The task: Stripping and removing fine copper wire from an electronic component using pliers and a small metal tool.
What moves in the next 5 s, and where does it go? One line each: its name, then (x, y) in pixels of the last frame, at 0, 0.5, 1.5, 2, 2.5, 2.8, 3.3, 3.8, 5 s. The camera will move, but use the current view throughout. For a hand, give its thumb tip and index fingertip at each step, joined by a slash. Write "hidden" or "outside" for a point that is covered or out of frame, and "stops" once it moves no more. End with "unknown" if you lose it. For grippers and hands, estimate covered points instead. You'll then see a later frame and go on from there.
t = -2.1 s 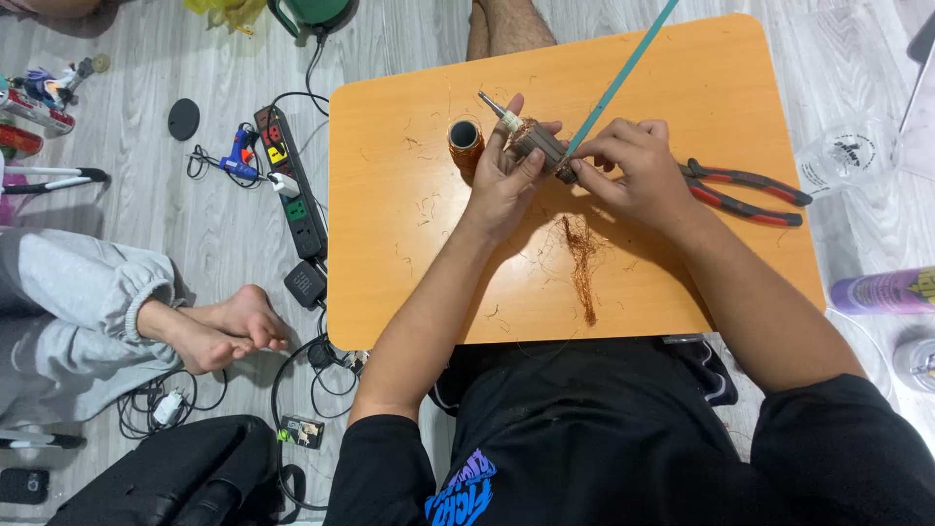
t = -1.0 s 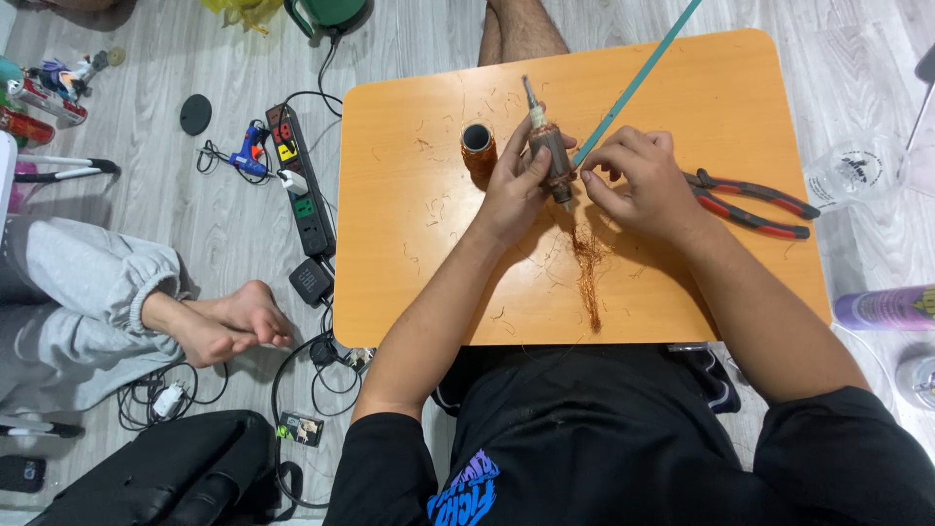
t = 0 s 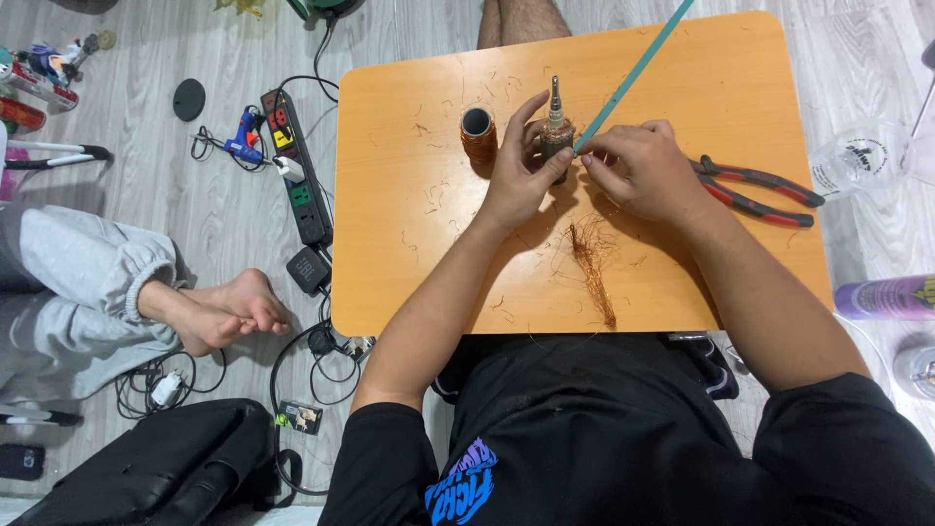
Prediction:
red and black pliers: (728, 184) (728, 184) (728, 184) (728, 184) (728, 184) (706, 177) (691, 162) (689, 148) (633, 164)
left hand: (572, 151)/(548, 95) (571, 147)/(546, 93) (574, 151)/(551, 95) (581, 161)/(549, 95) (575, 163)/(551, 132) (573, 155)/(556, 122) (567, 150)/(566, 121) (568, 147)/(573, 124) (560, 153)/(564, 125)
right hand: (588, 160)/(581, 159) (584, 166)/(577, 162) (587, 164)/(581, 161) (590, 155)/(588, 149) (665, 138)/(690, 139) (691, 198)/(709, 171) (679, 170)/(694, 154) (683, 133)/(661, 134) (630, 198)/(640, 183)

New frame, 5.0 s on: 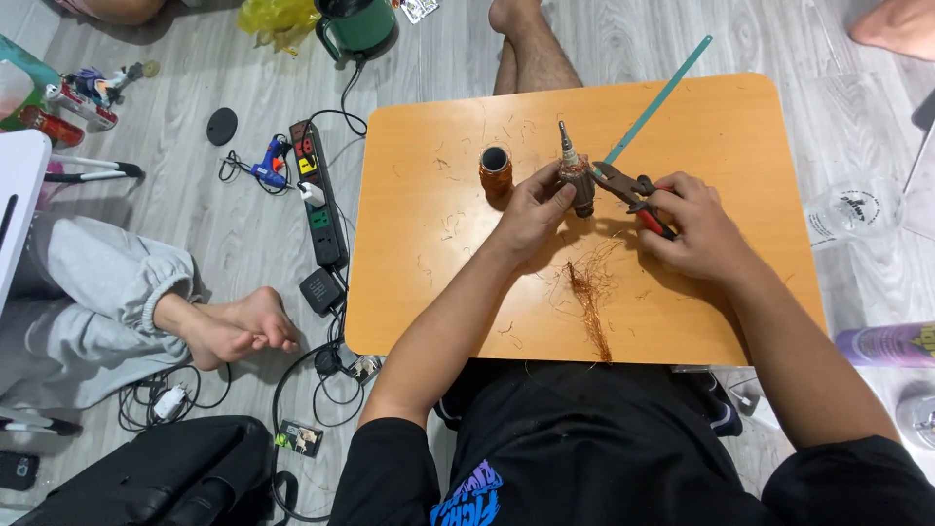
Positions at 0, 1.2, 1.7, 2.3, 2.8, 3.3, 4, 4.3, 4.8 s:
red and black pliers: (643, 203) (651, 212) (647, 215) (650, 220) (656, 218) (656, 214) stops
right hand: (639, 235)/(649, 221) (637, 228)/(642, 218) (634, 226)/(639, 216) (635, 229)/(643, 216) (639, 231)/(661, 233) (646, 228)/(659, 231) (643, 229)/(661, 232) (639, 228)/(660, 230) (639, 228)/(667, 228)

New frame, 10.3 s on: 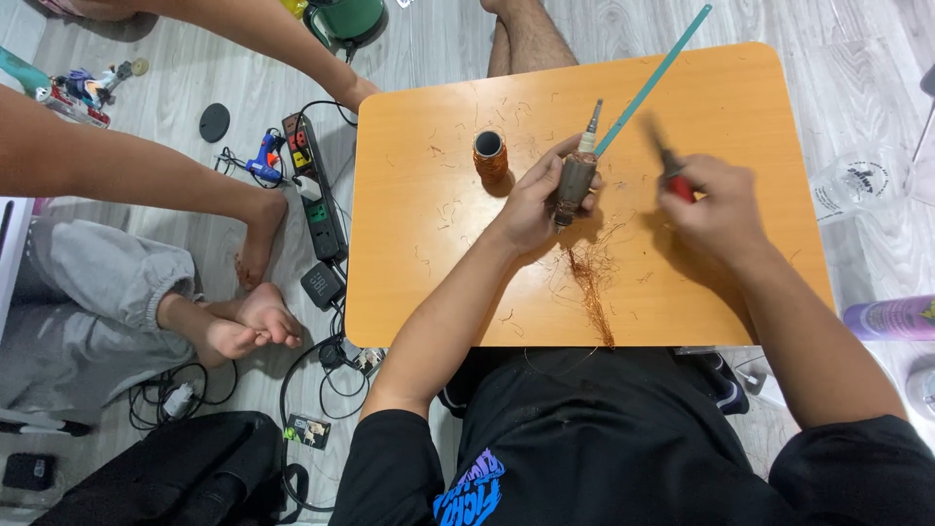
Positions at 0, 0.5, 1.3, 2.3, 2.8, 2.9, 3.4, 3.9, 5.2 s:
motor armature with copper windings: (577, 174) (567, 169) (571, 170) (564, 157) stops
red and black pliers: (673, 172) (667, 168) (652, 182) (653, 189) stops
left hand: (556, 156)/(584, 136) (550, 154)/(567, 132) (556, 156)/(563, 128) (562, 162)/(551, 127) stops
right hand: (655, 190)/(676, 200) (659, 182)/(666, 178) (646, 200)/(659, 197) (657, 211)/(668, 214) (650, 212)/(664, 215) (649, 212)/(663, 215) (647, 212)/(660, 212) stops

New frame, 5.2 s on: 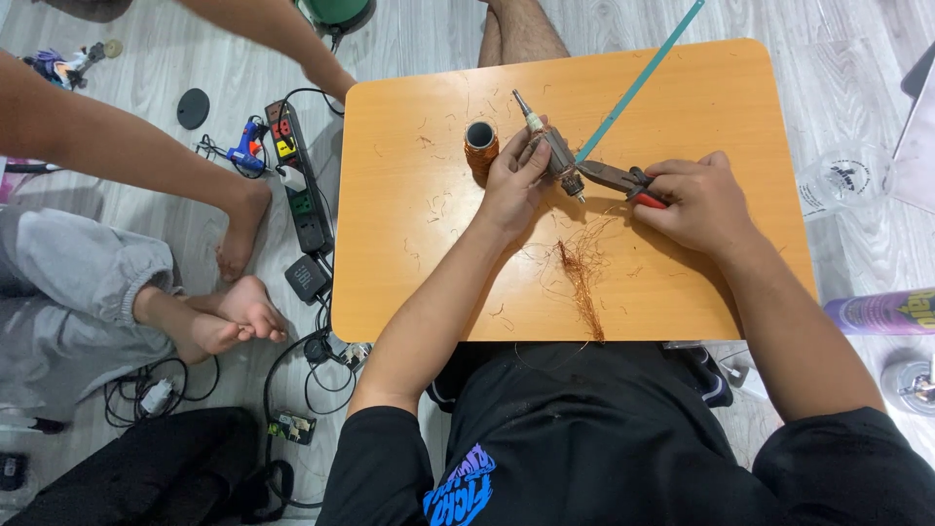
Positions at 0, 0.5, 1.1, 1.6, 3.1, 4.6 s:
motor armature with copper windings: (552, 148) (552, 150) (560, 151) (563, 158) (570, 161) (567, 168)
red and black pliers: (640, 187) (639, 189) (636, 189) (681, 159) (645, 177) (645, 180)
left hand: (547, 144)/(543, 120) (548, 146)/(543, 121) (544, 143)/(561, 121) (548, 153)/(554, 117) (564, 162)/(564, 122) (544, 153)/(572, 124)
right hand: (630, 203)/(650, 201) (635, 203)/(650, 204) (631, 202)/(647, 207) (665, 167)/(675, 178) (641, 190)/(654, 192) (630, 186)/(654, 196)

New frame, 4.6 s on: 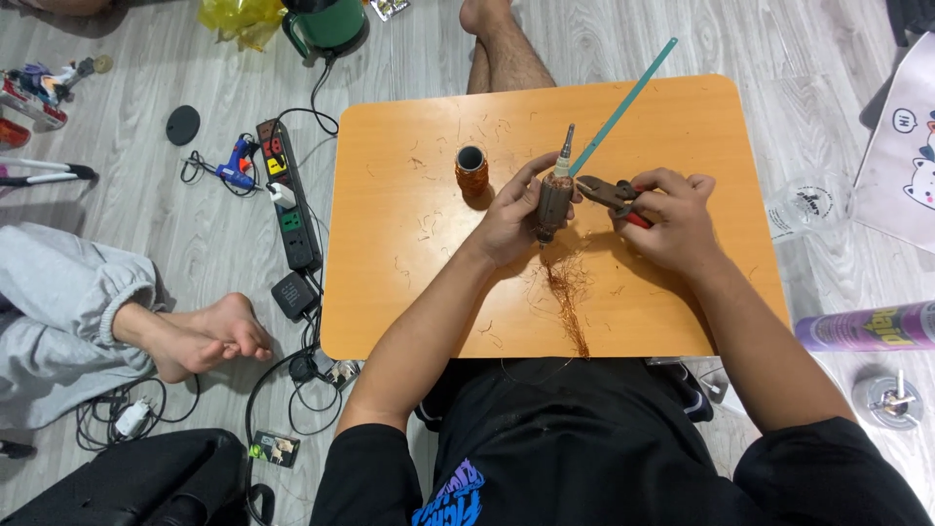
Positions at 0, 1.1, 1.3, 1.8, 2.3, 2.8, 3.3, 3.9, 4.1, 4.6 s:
left hand: (534, 180)/(559, 153) (535, 183)/(556, 155) (536, 179)/(557, 151) (538, 181)/(559, 152) (542, 182)/(554, 161) (544, 188)/(555, 162) (552, 201)/(552, 158) (567, 217)/(549, 149) stops

